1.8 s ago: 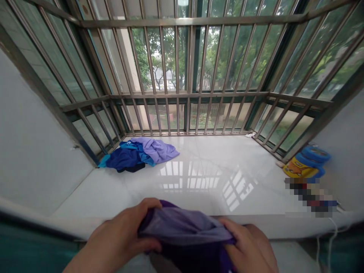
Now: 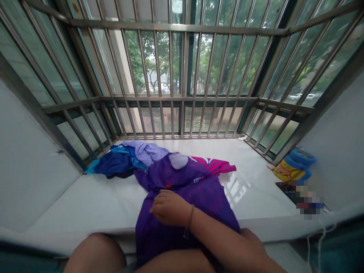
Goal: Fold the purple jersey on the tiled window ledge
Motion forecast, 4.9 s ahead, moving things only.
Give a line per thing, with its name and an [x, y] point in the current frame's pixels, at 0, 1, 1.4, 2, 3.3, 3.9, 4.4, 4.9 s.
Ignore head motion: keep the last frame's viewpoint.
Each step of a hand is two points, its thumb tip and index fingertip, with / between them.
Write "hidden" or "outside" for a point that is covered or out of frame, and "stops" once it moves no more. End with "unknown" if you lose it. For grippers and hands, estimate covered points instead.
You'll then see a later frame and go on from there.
right hand: [157, 211]/[152, 211] [194, 182]/[198, 172] [214, 177]/[217, 171] [232, 175]/[233, 178] [221, 196]/[221, 199] [216, 196]/[215, 191] [195, 192]/[198, 180] [191, 181]/[195, 171]

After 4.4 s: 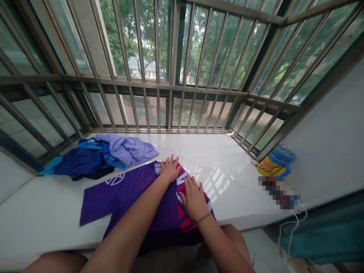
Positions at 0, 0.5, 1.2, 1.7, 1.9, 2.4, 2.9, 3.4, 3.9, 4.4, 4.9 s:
left hand: [181, 167]/[178, 158] [105, 191]/[98, 194] [150, 222]/[155, 208] [127, 210]/[135, 204] [120, 208]/[129, 203] [118, 212]/[125, 211] [123, 205]/[125, 206] [118, 204]/[128, 201] [121, 205]/[127, 200] [118, 205]/[127, 201] [122, 201]/[124, 203]
right hand: [181, 192]/[184, 178] [177, 180]/[181, 169] [178, 179]/[182, 168] unknown

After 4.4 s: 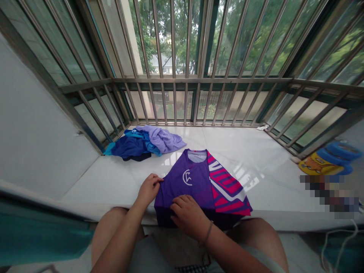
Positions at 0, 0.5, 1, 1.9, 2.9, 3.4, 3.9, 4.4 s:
left hand: [158, 182]/[164, 181] [161, 180]/[162, 182] [161, 180]/[162, 183] [161, 180]/[162, 183] [161, 180]/[162, 183] [161, 180]/[162, 183] [179, 154]/[179, 156] [186, 150]/[185, 150]
right hand: [172, 217]/[172, 210] [217, 183]/[221, 174] [217, 183]/[221, 174] [217, 183]/[221, 174] [217, 183]/[221, 174] [217, 183]/[220, 174] [215, 161]/[215, 163] [206, 151]/[206, 151]

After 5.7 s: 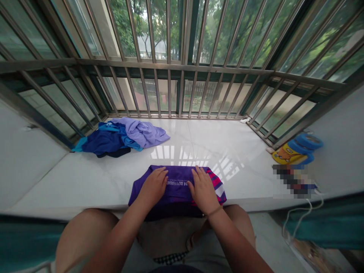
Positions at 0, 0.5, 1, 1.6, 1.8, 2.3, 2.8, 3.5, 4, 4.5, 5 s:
purple jersey with pink-striped sleeve: [177, 190] [178, 188] [176, 181] [176, 181] [176, 181] [177, 182] [176, 182] [176, 187] [176, 190] [178, 185] [179, 176]
left hand: [165, 178]/[167, 172] [167, 172]/[163, 160] [163, 155]/[160, 149] [155, 155]/[156, 154] [155, 154]/[155, 153] [162, 155]/[160, 149] [156, 151]/[155, 150] [146, 166]/[145, 166] [156, 184]/[158, 180] [168, 166]/[165, 156] [170, 153]/[167, 146]
right hand: [191, 181]/[192, 171] [190, 171]/[194, 160] [192, 154]/[196, 147] [198, 149]/[199, 146] [197, 150]/[197, 147] [185, 161]/[188, 152] [196, 152]/[197, 148] [208, 167]/[204, 167] [196, 183]/[195, 173] [191, 164]/[196, 155] [191, 153]/[196, 146]

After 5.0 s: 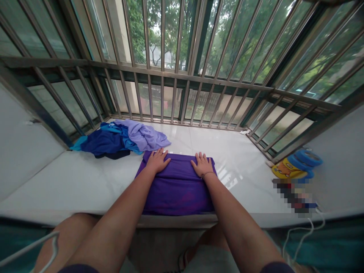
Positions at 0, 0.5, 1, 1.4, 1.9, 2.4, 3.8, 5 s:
left hand: [170, 159]/[167, 151] [168, 155]/[166, 149] [136, 182]/[137, 176] [131, 206]/[130, 201] [129, 200]/[128, 199] [126, 205]/[131, 203] [145, 180]/[146, 170] unknown
right hand: [191, 160]/[196, 154] [191, 158]/[196, 152] [191, 158]/[196, 152] [214, 177]/[212, 175] [228, 203]/[226, 201] [233, 213]/[229, 209] [207, 180]/[212, 171] unknown

